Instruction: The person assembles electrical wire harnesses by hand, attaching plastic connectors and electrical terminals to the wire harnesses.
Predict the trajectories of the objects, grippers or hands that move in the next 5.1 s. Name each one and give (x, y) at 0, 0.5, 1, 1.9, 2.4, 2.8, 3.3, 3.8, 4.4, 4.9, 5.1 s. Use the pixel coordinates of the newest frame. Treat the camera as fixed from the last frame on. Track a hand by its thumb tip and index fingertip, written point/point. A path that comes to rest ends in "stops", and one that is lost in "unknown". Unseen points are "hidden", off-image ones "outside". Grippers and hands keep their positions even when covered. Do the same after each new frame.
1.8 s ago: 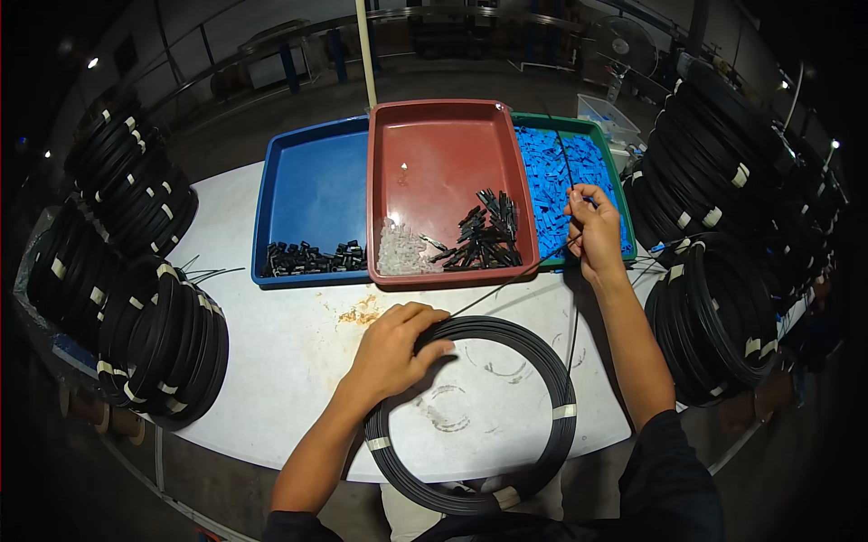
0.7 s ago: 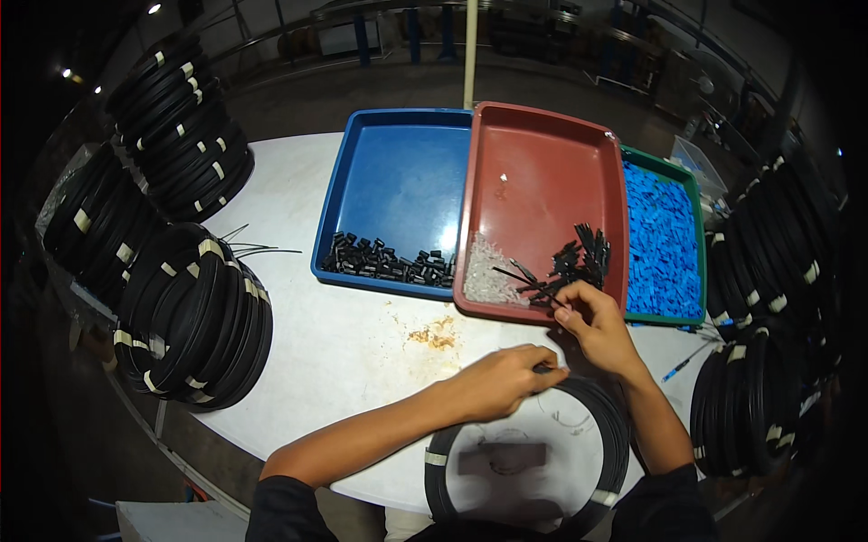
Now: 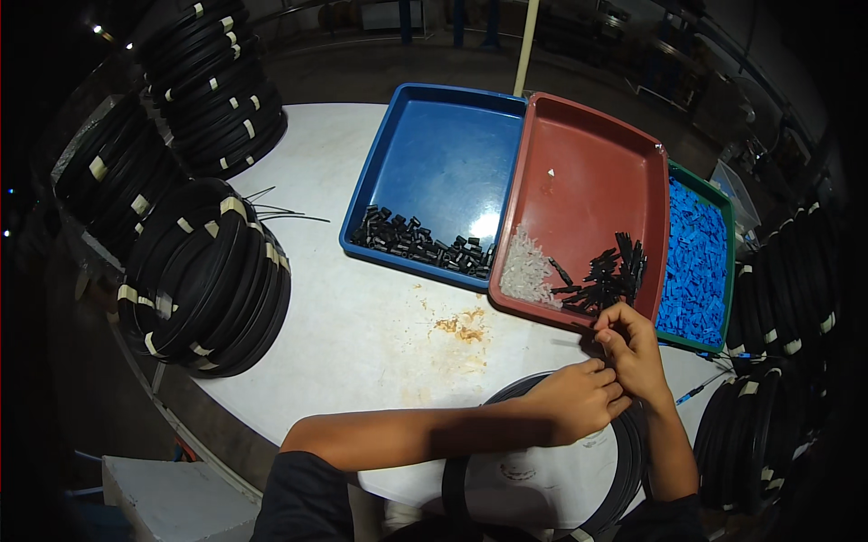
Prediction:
short black connector boot: hidden hidden hidden hidden hidden hidden (437, 233) (579, 352) (593, 375) (588, 373) (586, 371)
left hand: (596, 417)/(620, 401) (380, 267)/(394, 252) (386, 213)/(412, 198) (360, 211)/(396, 183) (387, 235)/(392, 225) (398, 249)/(405, 236) (438, 242)/(436, 230) (580, 358)/(584, 343) (586, 382)/(593, 369) stops
right hand: (597, 331)/(599, 334) (571, 366)/(578, 361) stops

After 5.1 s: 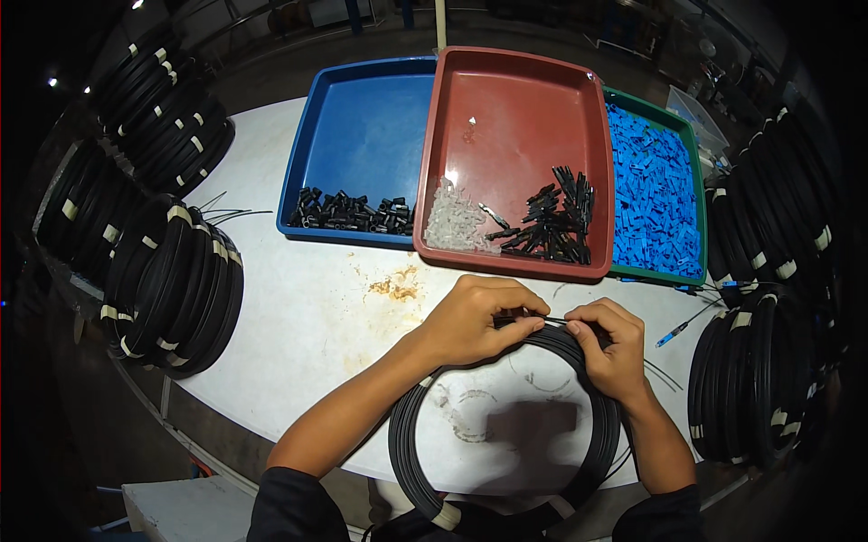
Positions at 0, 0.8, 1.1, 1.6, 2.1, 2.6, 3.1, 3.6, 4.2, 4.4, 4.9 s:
short black connector boot: hidden hidden hidden hidden (345, 186) (513, 312) (518, 293) (527, 307) (525, 314) (530, 319) (543, 323)
left hand: (538, 325)/(543, 310) (324, 207)/(344, 186) (329, 206)/(338, 196) (340, 203)/(342, 195) (341, 196)/(337, 190) (507, 319)/(510, 309) (513, 301)/(515, 286) (520, 315)/(522, 300) (517, 316)/(520, 301) (522, 323)/(527, 309) (526, 332)/(528, 314)

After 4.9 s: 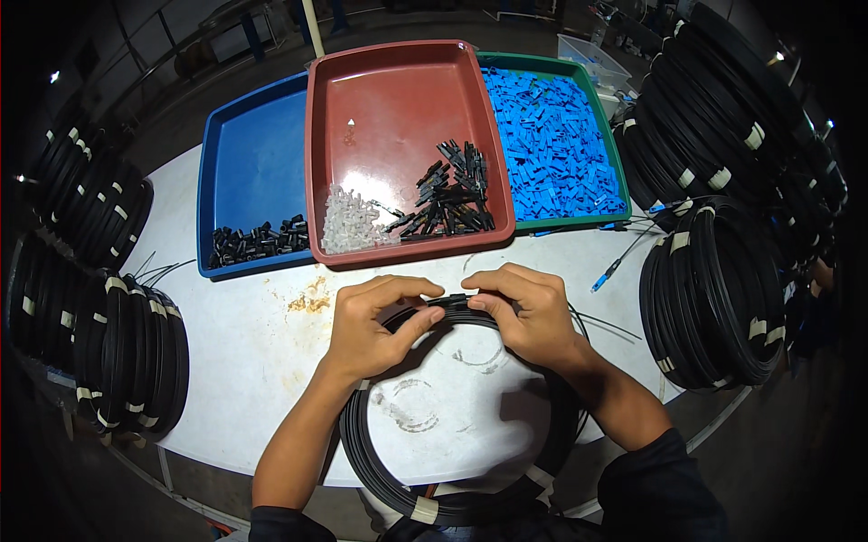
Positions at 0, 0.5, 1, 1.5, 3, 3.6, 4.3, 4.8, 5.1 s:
long black connector body: (392, 211) (392, 211) (392, 211) hidden (409, 247) (427, 283) (420, 297) (423, 301) (436, 304)
left hand: (439, 312)/(436, 293) (444, 325)/(442, 313) (433, 319)/(435, 301) (373, 219)/(391, 203) (409, 266)/(398, 250) (423, 300)/(432, 259) (428, 300)/(420, 274) (428, 309)/(429, 288) (428, 314)/(429, 288)
right hand: (473, 300)/(469, 286) (461, 323)/(455, 306) (462, 318)/(455, 309) (461, 316)/(456, 308) (463, 313)/(459, 303) (468, 304)/(463, 295) (473, 301)/(464, 290) (471, 304)/(467, 297) (469, 311)/(464, 300)

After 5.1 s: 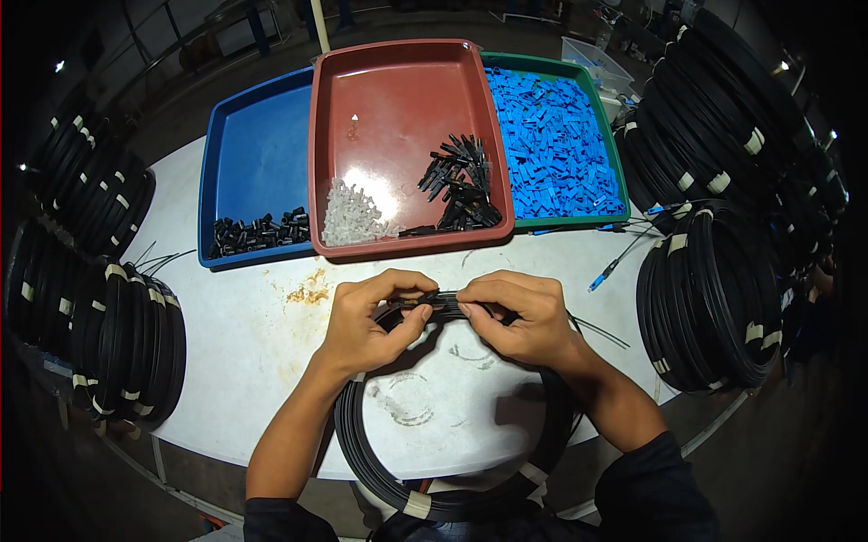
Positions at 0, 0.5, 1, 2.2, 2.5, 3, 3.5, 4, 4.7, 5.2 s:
long black connector body: (434, 298) (435, 301) (439, 304) (444, 304) (448, 310) stops
left hand: (425, 308)/(427, 283) (429, 316)/(432, 289) (433, 316)/(436, 292) (433, 314)/(427, 300) (440, 320)/(438, 305) (439, 326)/(443, 300) (434, 325)/(440, 310) stops

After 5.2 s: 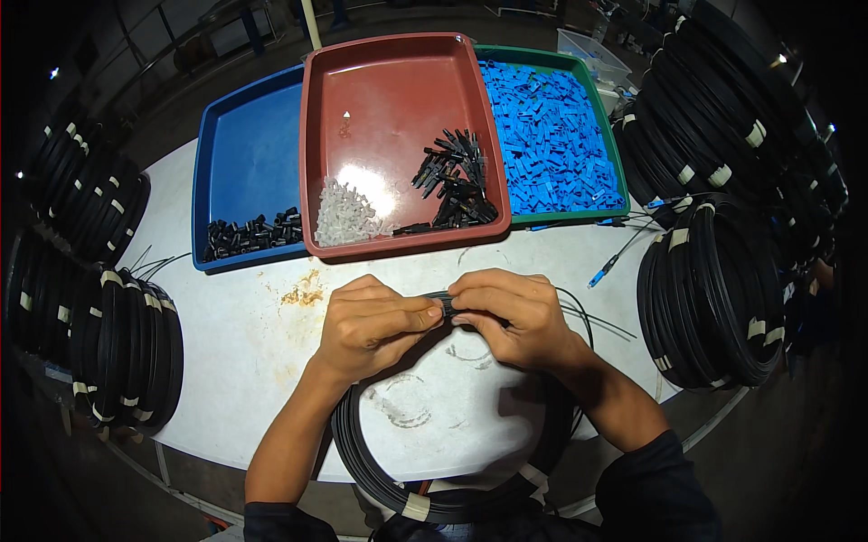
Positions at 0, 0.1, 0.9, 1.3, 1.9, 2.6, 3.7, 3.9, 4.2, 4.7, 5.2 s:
long black connector body: (446, 312) (448, 311) (447, 311) (449, 310) (448, 313) (449, 314) (448, 310) (424, 303) (433, 304) (445, 312) (449, 311)

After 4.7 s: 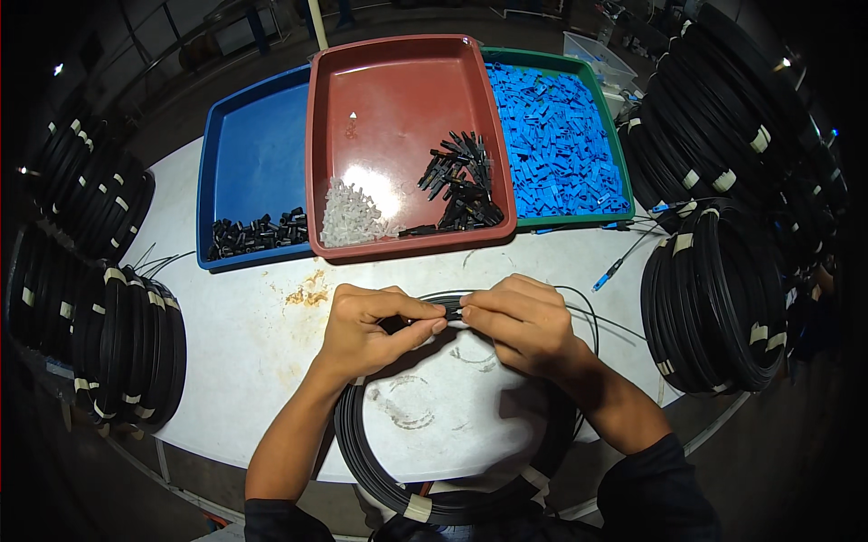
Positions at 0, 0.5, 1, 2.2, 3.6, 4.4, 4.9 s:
coiled black cable with tape bands: (457, 411) (457, 411) (459, 411) (457, 410) (445, 391) (449, 398) (457, 415)
long black connector body: (452, 314) (456, 313) (457, 313) (444, 313) (456, 320) (451, 317) (447, 294)
small clear plastic cap: hidden hidden hidden hidden hidden (365, 200) (410, 285)
left hand: (435, 324)/(437, 308) (440, 331)/(446, 317) (442, 330)/(447, 317) (438, 320)/(404, 338) (345, 230)/(365, 205) (351, 215)/(364, 196) (406, 288)/(384, 246)
right hand: (484, 316)/(475, 314) (471, 315)/(470, 307) (472, 317)/(471, 306) (483, 317)/(458, 312) (485, 329)/(460, 319) (483, 320)/(461, 312) (477, 301)/(460, 292)

